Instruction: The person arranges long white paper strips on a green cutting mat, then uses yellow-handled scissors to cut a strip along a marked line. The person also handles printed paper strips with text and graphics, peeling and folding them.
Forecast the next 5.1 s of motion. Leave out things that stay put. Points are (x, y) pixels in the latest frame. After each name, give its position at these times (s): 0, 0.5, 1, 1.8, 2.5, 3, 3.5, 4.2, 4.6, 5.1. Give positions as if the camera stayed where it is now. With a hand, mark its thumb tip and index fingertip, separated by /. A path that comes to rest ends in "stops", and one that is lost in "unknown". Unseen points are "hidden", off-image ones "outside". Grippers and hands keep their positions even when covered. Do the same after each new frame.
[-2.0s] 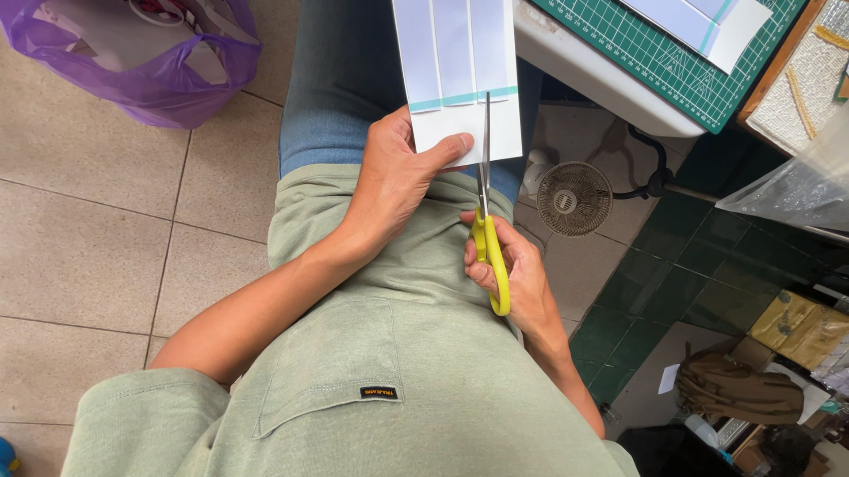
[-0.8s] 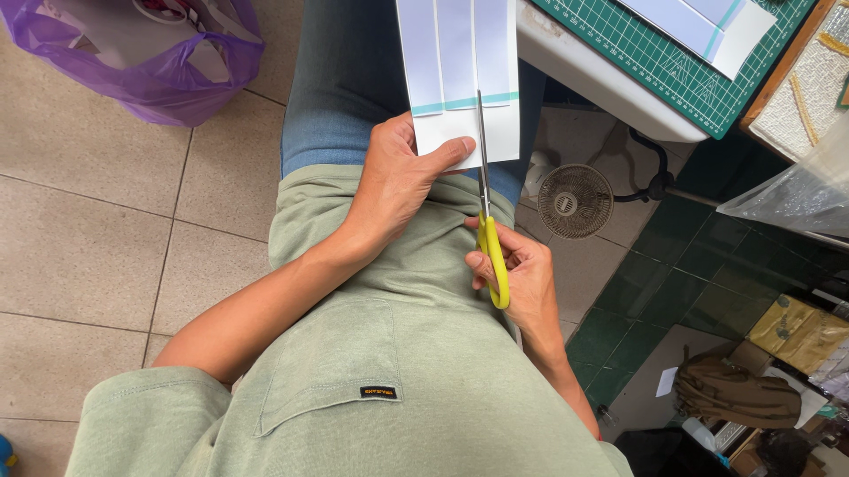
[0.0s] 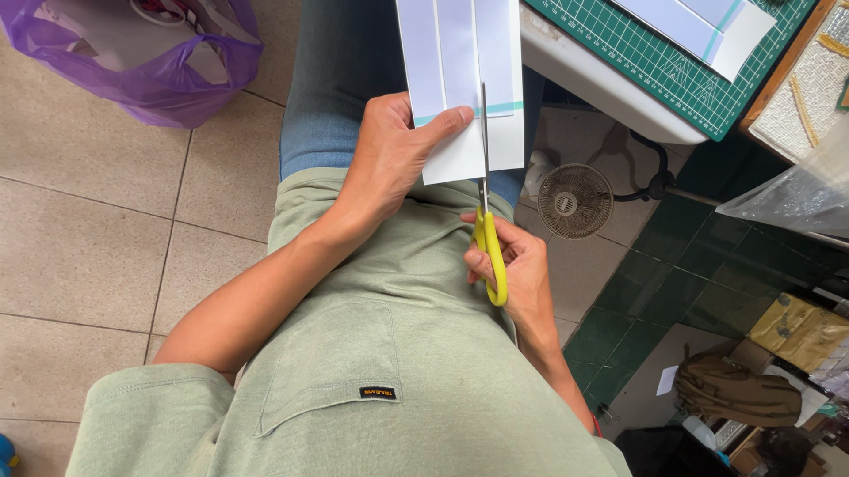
yellow-handled scissors: (486, 208) (487, 200) (486, 200) (485, 195) (485, 196) (490, 191) stops
left hand: (466, 113)/(466, 120) (465, 115)/(464, 122) (466, 114)/(463, 122) (465, 117)/(464, 124) (465, 119)/(464, 127) (466, 128)/(466, 139) (465, 129)/(465, 138) (462, 60)/(461, 70) (466, 69)/(466, 79) (466, 76)/(464, 88)
right hand: (461, 255)/(464, 217) (462, 245)/(466, 210) (461, 246)/(464, 211) (461, 240)/(464, 207) (460, 239)/(463, 209) (463, 232)/(462, 203) (460, 231)/(462, 203) (463, 237)/(468, 205) (465, 235)/(471, 205) (469, 231)/(497, 218)

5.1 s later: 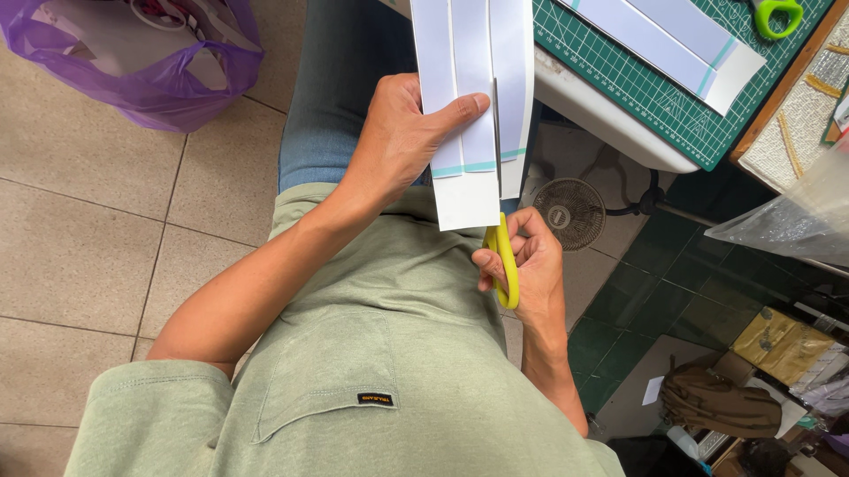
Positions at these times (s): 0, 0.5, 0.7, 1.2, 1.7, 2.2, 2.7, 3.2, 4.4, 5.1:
yellow-handled scissors: (501, 211) (504, 205) (504, 206) (506, 202) (509, 206) (507, 208) (508, 204) (509, 203) (510, 195) (511, 196)
long white paper strip with teal bands: (474, 99) (475, 102) (475, 102) (477, 103) (476, 105) (473, 105) (473, 107) (472, 113) (475, 118) (476, 120)
left hand: (481, 102)/(477, 111) (483, 106)/(479, 116) (483, 107)/(480, 116) (486, 114)/(479, 128) (478, 89)/(476, 106) (479, 75)/(473, 85) (480, 83)/(476, 93) (480, 91)/(477, 100) (483, 110)/(482, 115) (486, 116)/(482, 122)
right hand: (474, 249)/(502, 237) (476, 246)/(507, 248) (476, 245)/(509, 250) (480, 244)/(511, 252) (482, 243)/(513, 256) (481, 251)/(513, 258) (483, 250)/(516, 254) (491, 260)/(503, 250) (487, 241)/(501, 239) (484, 240)/(514, 245)

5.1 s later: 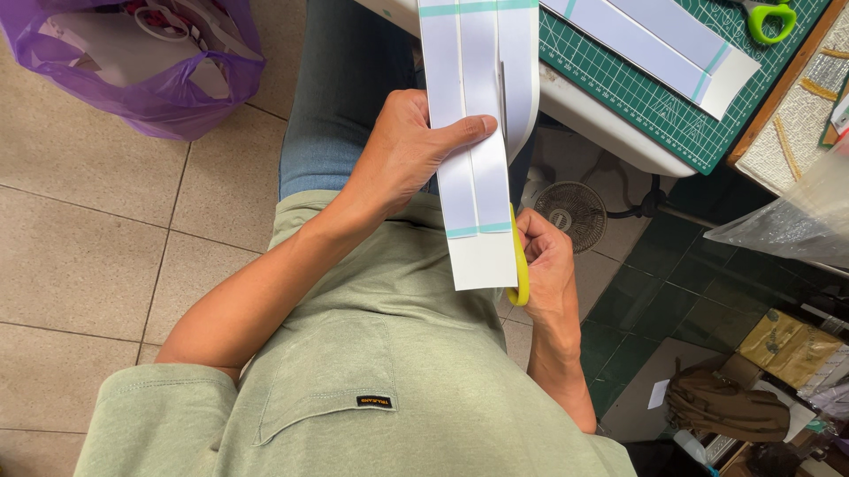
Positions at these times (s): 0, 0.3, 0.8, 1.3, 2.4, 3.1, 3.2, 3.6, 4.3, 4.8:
long white paper strip with teal bands: (476, 129) (476, 128) (469, 127) (475, 134) (481, 142) (480, 142) (482, 144) (483, 148) (473, 146) (479, 150)
left hand: (486, 125)/(482, 130) (485, 125)/(482, 130) (478, 92)/(476, 114) (483, 78)/(479, 94) (491, 94)/(487, 110) (491, 98)/(486, 114) (492, 102)/(489, 117) (494, 108)/(488, 124) (485, 65)/(482, 92) (492, 80)/(485, 100)
right hand: (486, 246)/(515, 251) (487, 245)/(516, 250) (490, 246)/(512, 252) (486, 247)/(515, 255) (490, 236)/(520, 245) stops

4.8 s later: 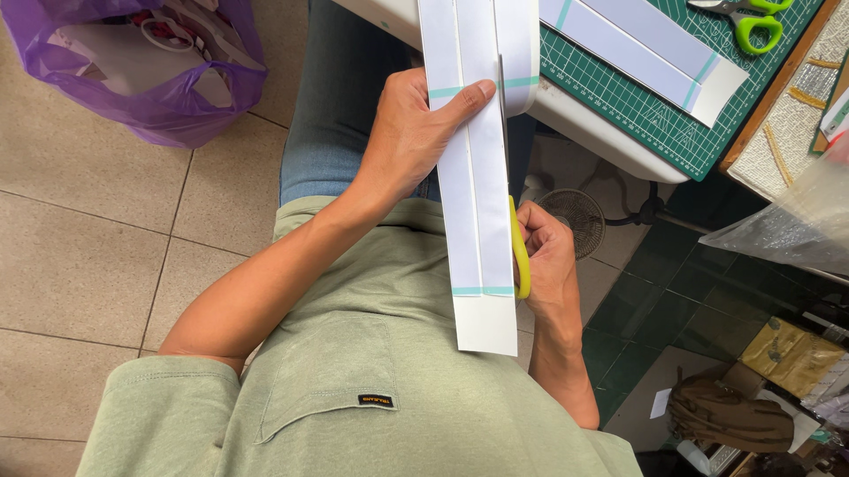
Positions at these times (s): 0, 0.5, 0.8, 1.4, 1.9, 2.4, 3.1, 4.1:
yellow-handled scissors: (511, 195) (511, 197) (513, 189) (513, 189) (516, 184) (516, 179) (517, 177) (507, 182)
left hand: (487, 90)/(481, 108) (486, 92)/(482, 109) (492, 100)/(486, 118) (490, 102)/(484, 119) (493, 109)/(487, 123) (494, 118)/(487, 135) (499, 124)/(492, 144) (473, 75)/(471, 127)
right hand: (488, 235)/(512, 244) (487, 236)/(513, 248) (486, 230)/(518, 242) (486, 229)/(517, 239) (489, 226)/(521, 235) (489, 222)/(520, 230) (491, 217)/(518, 226) (491, 226)/(514, 235)

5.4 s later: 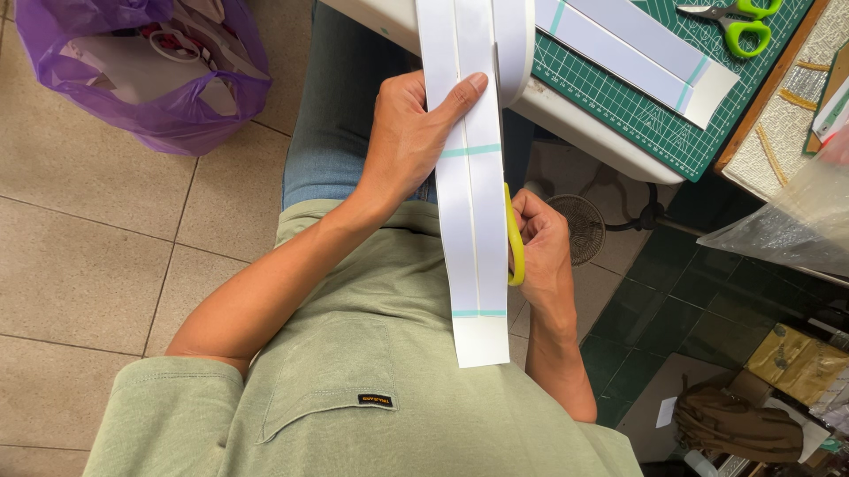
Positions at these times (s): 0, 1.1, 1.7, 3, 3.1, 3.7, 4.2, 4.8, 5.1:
yellow-handled scissors: (505, 182) (508, 171) (510, 164) (515, 157) (514, 156) (511, 159) (520, 155) (520, 155) (526, 150)
long white paper strip with teal bands: (470, 162) (474, 164) (476, 165) (480, 163) (478, 161) (473, 140) (483, 137) stops
left hand: (478, 84)/(479, 110) (484, 97)/(484, 124) (487, 104)/(488, 128) (493, 119)/(490, 145) (490, 109)/(485, 142) (488, 35)/(488, 65) (496, 55)/(497, 83) (497, 54)/(497, 85) (504, 63)/(505, 89)
right hand: (485, 221)/(512, 232) (483, 213)/(512, 224) (480, 210)/(507, 216) (488, 203)/(505, 208) (490, 201)/(505, 207) (489, 208)/(505, 208) (493, 204)/(504, 205) (489, 201)/(506, 208) (496, 192)/(510, 201)

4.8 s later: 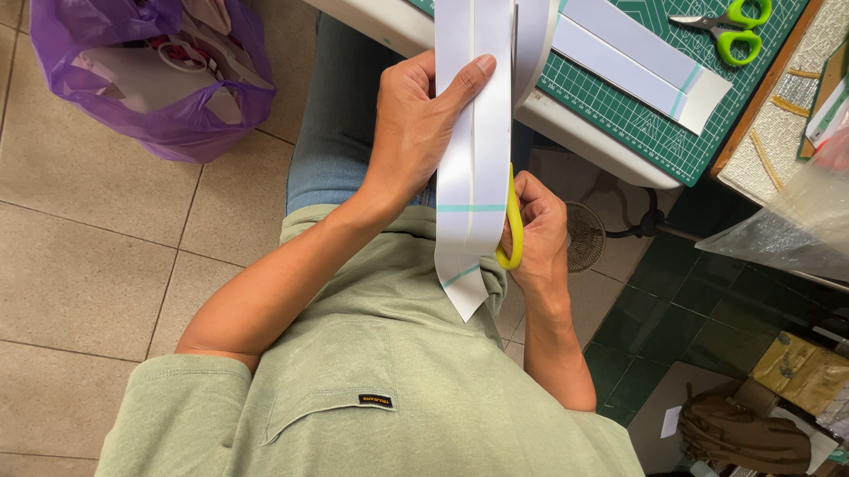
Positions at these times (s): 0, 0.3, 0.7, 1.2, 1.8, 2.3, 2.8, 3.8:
yellow-handled scissors: (512, 159) (517, 154) (515, 151) (518, 146) (516, 140) (517, 118) (516, 113) (522, 97)
long white paper strip with teal bands: (475, 143) (480, 142) (478, 141) (481, 142) (479, 136) (480, 126) (479, 121) (482, 112)
left hand: (486, 62)/(487, 91) (493, 70)/(495, 96) (492, 72)/(495, 95) (494, 76)/(496, 101) (490, 72)/(494, 96) (490, 59)/(492, 86) (488, 55)/(494, 81) (494, 34)/(501, 57)
right hand: (482, 204)/(499, 211) (488, 195)/(503, 204) (486, 194)/(501, 202) (488, 190)/(505, 198) (484, 177)/(505, 188) (488, 159)/(517, 171) (490, 153)/(520, 167) (499, 140)/(527, 152)

